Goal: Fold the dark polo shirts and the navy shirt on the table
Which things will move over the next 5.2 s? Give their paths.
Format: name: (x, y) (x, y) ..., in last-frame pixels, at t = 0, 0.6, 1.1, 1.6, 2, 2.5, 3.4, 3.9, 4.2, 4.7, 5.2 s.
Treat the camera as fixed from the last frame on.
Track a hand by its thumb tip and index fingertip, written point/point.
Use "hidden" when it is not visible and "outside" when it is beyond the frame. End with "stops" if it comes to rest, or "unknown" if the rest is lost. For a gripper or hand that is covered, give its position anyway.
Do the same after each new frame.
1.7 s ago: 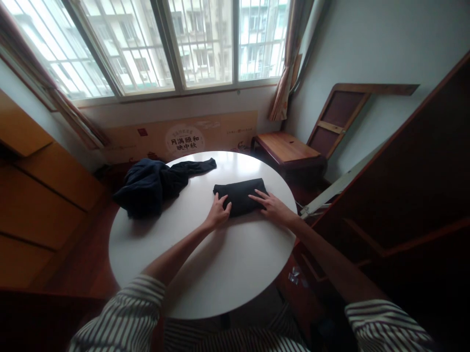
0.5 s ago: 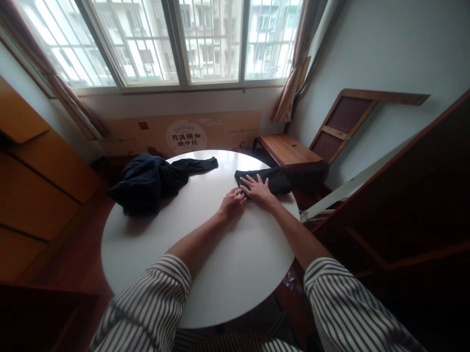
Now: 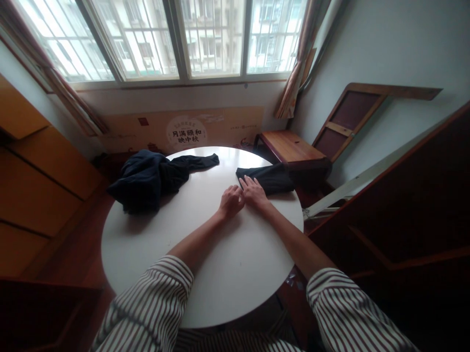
black polo shirt with chest logo: (176, 171) (176, 171) (176, 171) (176, 171) (168, 169) (178, 118) (199, 207) (191, 215) (201, 230) (198, 223) (209, 237)
left hand: (243, 193)/(243, 196) (243, 171)/(243, 172) (248, 168)/(251, 166) (248, 173)/(247, 171) (188, 171)/(186, 170) (138, 66)/(146, 77) (198, 242)/(195, 227) (116, 201)/(122, 203) (198, 236)/(204, 213) (210, 245)/(217, 231) (222, 221)/(227, 203)
right hand: (241, 189)/(239, 179) (263, 179)/(271, 176) (271, 175)/(278, 174) (266, 174)/(271, 172) (241, 186)/(244, 193) (239, 188)/(243, 196) (225, 207)/(222, 203) (244, 181)/(243, 175) (233, 235)/(222, 229) (256, 242)/(246, 248) (262, 227)/(258, 207)

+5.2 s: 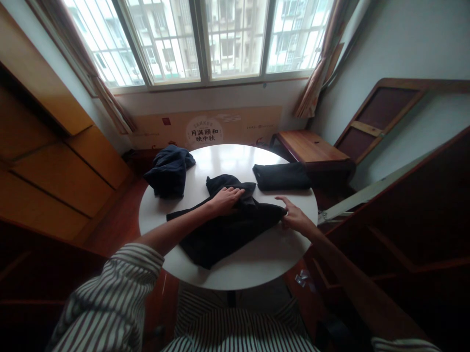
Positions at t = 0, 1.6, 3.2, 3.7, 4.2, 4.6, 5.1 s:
black polo shirt with chest logo: (226, 223) (229, 177) (231, 218) (234, 222) (232, 218) (228, 209) (230, 214)
left hand: (238, 210)/(244, 194) (177, 143)/(178, 144) (188, 206)/(191, 208) (199, 172)/(197, 164) (182, 166)/(187, 163) (204, 246)/(211, 233) (175, 263)/(191, 259)
right hand: (277, 217)/(274, 200) (294, 98)/(299, 107) (274, 192)/(276, 194) unknown

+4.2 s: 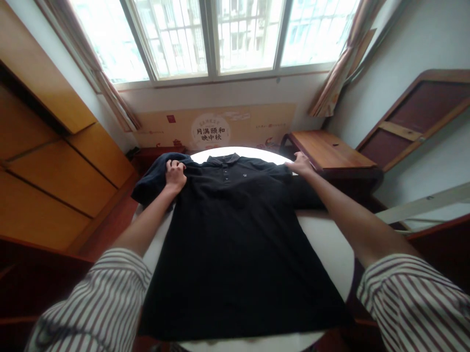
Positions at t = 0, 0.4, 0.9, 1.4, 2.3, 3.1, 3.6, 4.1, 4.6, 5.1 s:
black polo shirt with chest logo: (238, 240) (234, 236) (236, 243) (237, 249) (235, 243) (237, 245) (237, 247) (237, 247) (233, 255) (238, 253)
left hand: (181, 174)/(187, 170) (202, 290)/(212, 270) (163, 309)/(184, 303) (179, 310)/(176, 309) (178, 174)/(173, 167) (181, 170)/(175, 166) (202, 168)/(203, 164) (218, 167)/(212, 165) (212, 185)/(216, 182) (207, 185)/(209, 178)
right hand: (286, 164)/(289, 155) (296, 285)/(287, 274) (335, 310)/(308, 300) (327, 298)/(325, 314) (209, 228)/(205, 215) (210, 228)/(206, 215) (209, 228)/(205, 216) (210, 228)/(206, 216) (243, 193)/(242, 179) (258, 175)/(253, 174)

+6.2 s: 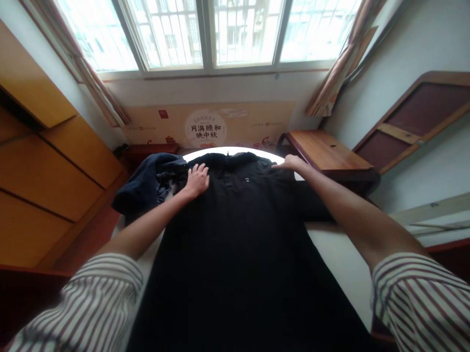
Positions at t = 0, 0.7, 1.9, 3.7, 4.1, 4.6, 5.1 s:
black polo shirt with chest logo: (236, 244) (237, 249) (246, 275) (241, 251) (241, 253) (241, 258) (241, 271)
left hand: (208, 178)/(209, 169) outside/(225, 297) outside (219, 202)/(218, 193) (219, 202)/(218, 193) (219, 202)/(219, 194) outside
right hand: (272, 169)/(281, 165) (292, 174)/(291, 167) outside (285, 171)/(291, 168) (292, 165)/(291, 158) (291, 177)/(290, 173) outside

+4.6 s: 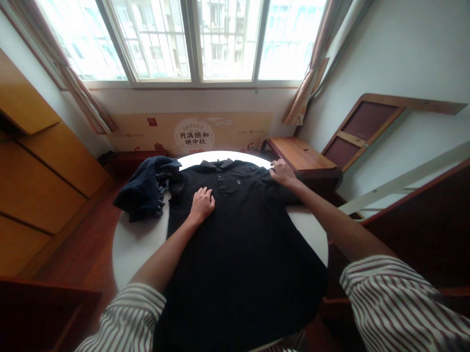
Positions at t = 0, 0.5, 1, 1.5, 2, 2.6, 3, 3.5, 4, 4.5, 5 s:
left hand: (213, 197)/(212, 191) (231, 351)/(232, 307) outside (216, 329)/(230, 299) (171, 299)/(186, 297) outside (167, 320)/(169, 316) (185, 190)/(180, 187) (176, 172)/(170, 172) (172, 180)/(172, 170) (191, 175)/(189, 172)
right hand: (270, 173)/(270, 169) (279, 328)/(267, 298) outside/(251, 324) (251, 293)/(243, 297) (290, 268)/(272, 265) unknown

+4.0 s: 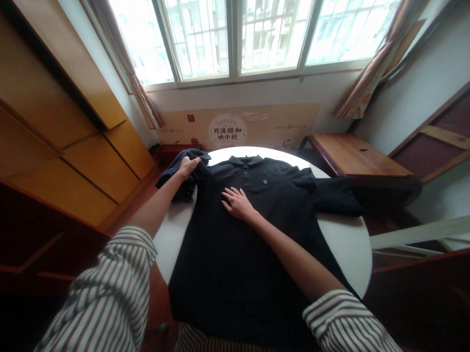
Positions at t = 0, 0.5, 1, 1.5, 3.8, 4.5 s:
black polo shirt with chest logo: (248, 242) (248, 243) (248, 234) (246, 231) (250, 238) (249, 236)
left hand: (205, 164)/(200, 164) (201, 172)/(202, 162) (218, 169)/(217, 165) (217, 164)/(217, 162) (233, 185)/(232, 177) (233, 184)/(232, 177)
right hand: (222, 203)/(222, 194) (222, 203)/(221, 195) (260, 164)/(259, 161) (253, 160)/(258, 157) (269, 177)/(271, 175) (275, 164)/(279, 165)

